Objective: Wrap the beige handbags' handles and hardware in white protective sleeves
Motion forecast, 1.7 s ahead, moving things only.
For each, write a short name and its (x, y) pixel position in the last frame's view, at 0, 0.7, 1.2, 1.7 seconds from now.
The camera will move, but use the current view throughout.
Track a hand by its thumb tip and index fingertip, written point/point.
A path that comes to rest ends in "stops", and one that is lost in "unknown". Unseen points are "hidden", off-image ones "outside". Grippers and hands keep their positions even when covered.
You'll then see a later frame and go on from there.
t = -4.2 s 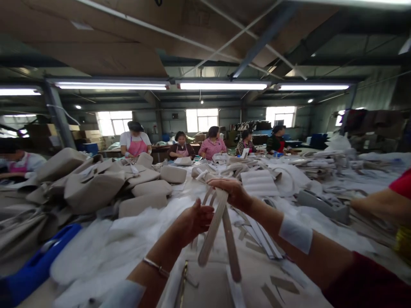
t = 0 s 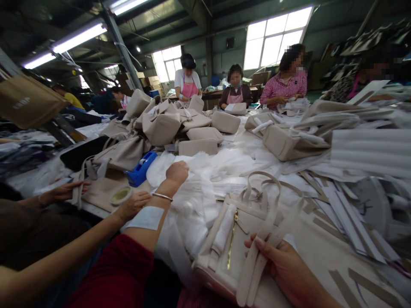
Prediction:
beige leather strap: (260, 255) (261, 252) (262, 249) (263, 244)
left hand: (189, 168)/(188, 167) (202, 180)/(201, 180) (217, 191)/(215, 194) (214, 170)/(212, 178)

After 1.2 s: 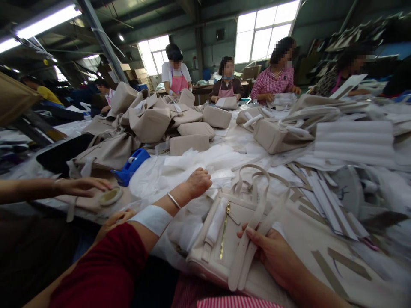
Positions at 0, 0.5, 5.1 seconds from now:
beige leather strap: (252, 238) (253, 233) (296, 232)
left hand: (209, 186)/(207, 190) (205, 165)/(203, 174) (237, 212)/(236, 214)
right hand: (247, 227)/(243, 226) (247, 226)/(242, 227) (289, 224)/(277, 221)

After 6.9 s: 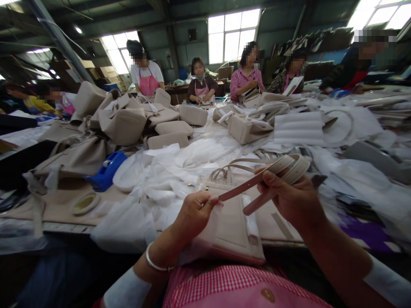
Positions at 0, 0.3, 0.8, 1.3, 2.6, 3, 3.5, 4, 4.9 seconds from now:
beige leather strap: (271, 175) (273, 174) (272, 173) (274, 174) (250, 174) (237, 176) (234, 181) (237, 188) (255, 172)
white translucent protective sleeve: (194, 246) (191, 248) (191, 247) (191, 249) (207, 240) (208, 234) (202, 229) (200, 229) (193, 243)
left hand: (218, 198)/(222, 208) (221, 203)/(222, 208) (223, 208)/(224, 210) (224, 208)/(223, 211) (227, 209)/(226, 219) (221, 199)/(223, 208) (209, 191)/(213, 189) (213, 195)/(217, 194) (218, 205)/(217, 212)
right hand: (264, 173)/(262, 171) (263, 172)/(260, 171) (262, 170)/(261, 171) (264, 173)/(261, 172) (239, 184)/(241, 198) (225, 194)/(224, 207) (216, 201)/(221, 211) (214, 202)/(219, 215) (251, 166)/(241, 174)

